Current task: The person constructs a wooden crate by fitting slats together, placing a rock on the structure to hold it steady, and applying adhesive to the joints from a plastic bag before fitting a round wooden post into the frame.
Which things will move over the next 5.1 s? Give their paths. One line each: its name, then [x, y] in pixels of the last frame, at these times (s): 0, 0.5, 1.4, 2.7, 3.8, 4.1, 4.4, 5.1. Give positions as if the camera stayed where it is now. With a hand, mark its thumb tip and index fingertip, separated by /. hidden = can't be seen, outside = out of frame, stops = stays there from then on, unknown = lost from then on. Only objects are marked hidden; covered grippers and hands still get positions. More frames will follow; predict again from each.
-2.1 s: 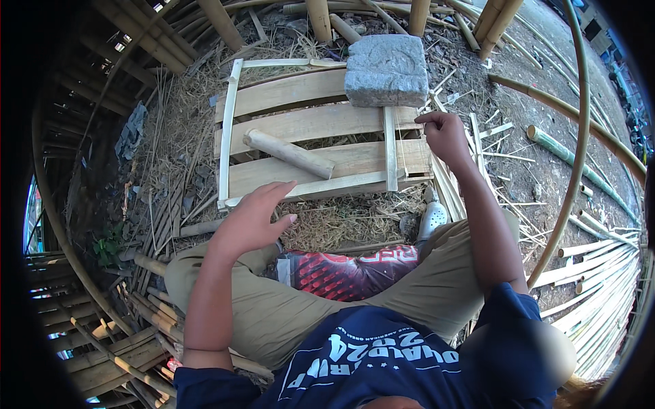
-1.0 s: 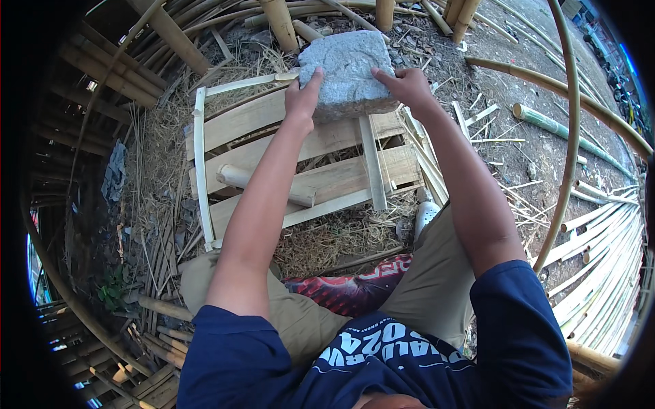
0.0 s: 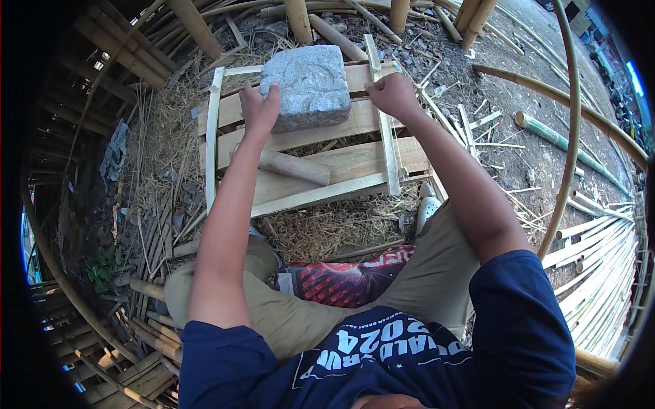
short round bamboo tube: [288, 166] [288, 166] [288, 166] [283, 163] [365, 167] [365, 164] [362, 147] [513, 121]
flat bamboo slat: [385, 121] [386, 106] [392, 105] [406, 109] stops
left hand: [275, 85]/[249, 83] [374, 174]/[373, 157] [364, 192]/[364, 177] [282, 153]/[242, 162] [369, 178]/[369, 145] [372, 169]/[368, 138] [378, 157]/[366, 124] [391, 161]/[388, 147]
right hand: [357, 91]/[373, 100] [383, 150]/[407, 142] [379, 146]/[396, 140] [401, 136]/[398, 132] [376, 146]/[378, 141] [374, 145]/[378, 138] [364, 205]/[359, 160] [474, 145]/[461, 127]

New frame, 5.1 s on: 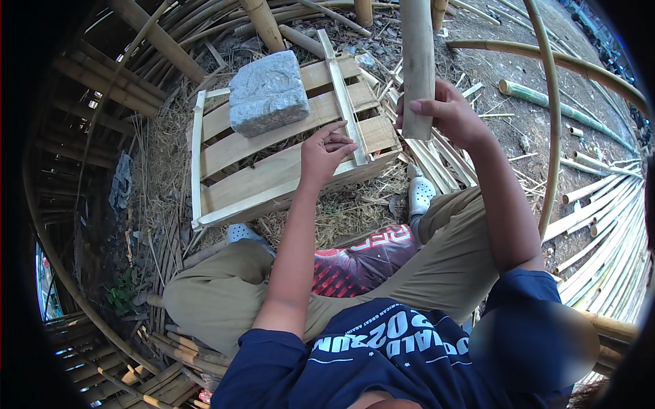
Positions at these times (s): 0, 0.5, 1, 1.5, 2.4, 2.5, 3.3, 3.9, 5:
short round bamboo tube: [418, 63] [409, 74] [369, 100] [360, 114] [341, 116] [339, 116] [341, 117] [339, 117] [349, 128]
left hand: [353, 144]/[348, 132] [357, 160]/[357, 151] [352, 162]/[356, 154] [352, 160]/[357, 153] [347, 161]/[353, 157] [348, 161]/[353, 156] [354, 161]/[355, 156] [358, 165]/[355, 161] [361, 165]/[349, 166]
right hand: [410, 106]/[401, 94] [410, 119]/[403, 99] [376, 141]/[387, 128] [370, 152]/[383, 138] [361, 152]/[363, 134] [361, 152]/[363, 134] [362, 153]/[363, 132] [361, 153]/[361, 133] [357, 164]/[368, 150]

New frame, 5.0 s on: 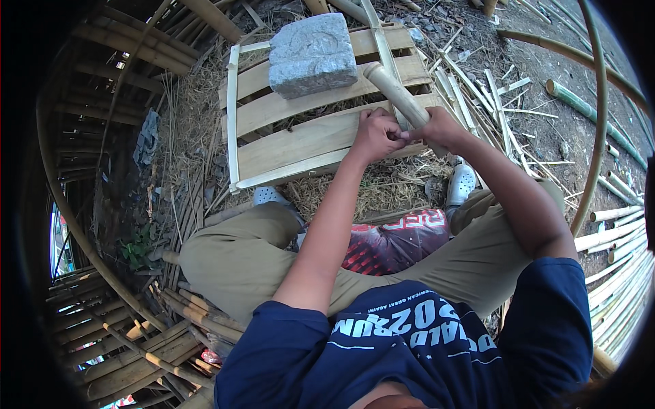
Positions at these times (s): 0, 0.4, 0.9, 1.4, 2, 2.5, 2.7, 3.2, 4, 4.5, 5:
short round bamboo tube: [399, 100] [406, 102] [405, 101] [431, 93] [444, 137] [433, 134] [432, 135] [430, 113] [406, 77] [418, 92] [393, 97]
left hand: [407, 141]/[395, 140] [406, 140]/[395, 140] [405, 138]/[397, 135] [407, 141]/[401, 135] [407, 140]/[399, 135] [406, 139]/[402, 130] [406, 139]/[404, 128] [399, 130]/[395, 126] [399, 128]/[393, 123] [404, 140]/[398, 136] [407, 140]/[397, 137]
right hand: [404, 139]/[416, 127] [403, 138]/[416, 128] [402, 136]/[412, 127] [455, 132]/[458, 115] [469, 164]/[468, 146] [457, 163]/[456, 145] [455, 165]/[453, 146] [449, 150]/[449, 133] [417, 117]/[426, 100] [429, 130]/[437, 114] [407, 136]/[415, 116]

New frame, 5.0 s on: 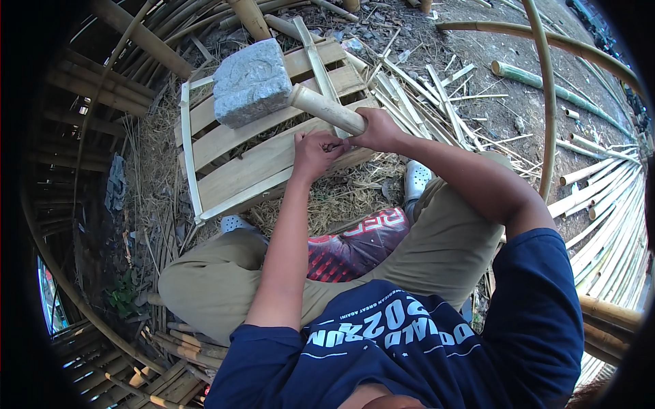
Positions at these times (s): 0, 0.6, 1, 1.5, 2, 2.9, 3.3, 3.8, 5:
short round bamboo tube: [330, 110] [323, 106] [321, 108] [346, 125] [374, 129] [336, 126] [333, 108] [329, 110] [379, 133]
right hand: [348, 145]/[353, 124] [345, 142]/[347, 123] [343, 143]/[347, 125] [381, 143]/[378, 128] [407, 147]/[403, 133] [352, 153]/[363, 130] [343, 145]/[357, 128] [346, 143]/[356, 126] [411, 152]/[409, 137]

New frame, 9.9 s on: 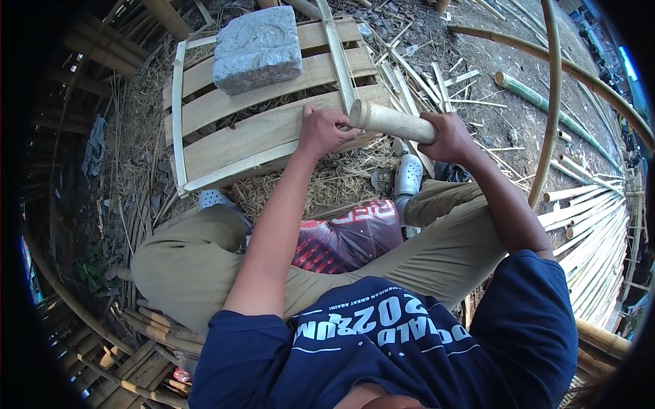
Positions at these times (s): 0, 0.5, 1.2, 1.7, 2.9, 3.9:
short round bamboo tube: [395, 122] [397, 122] [404, 110] [398, 114] [393, 120] [386, 108]
left hand: [356, 135]/[350, 126] [357, 132]/[350, 125] [360, 131]/[351, 128] [358, 131]/[351, 127] [361, 132]/[348, 128] [354, 135]/[355, 113]
right hand: [425, 145]/[424, 128] [428, 144]/[427, 129] [433, 137]/[433, 120] [428, 142]/[426, 125] [435, 135]/[429, 120] [414, 138]/[415, 125]

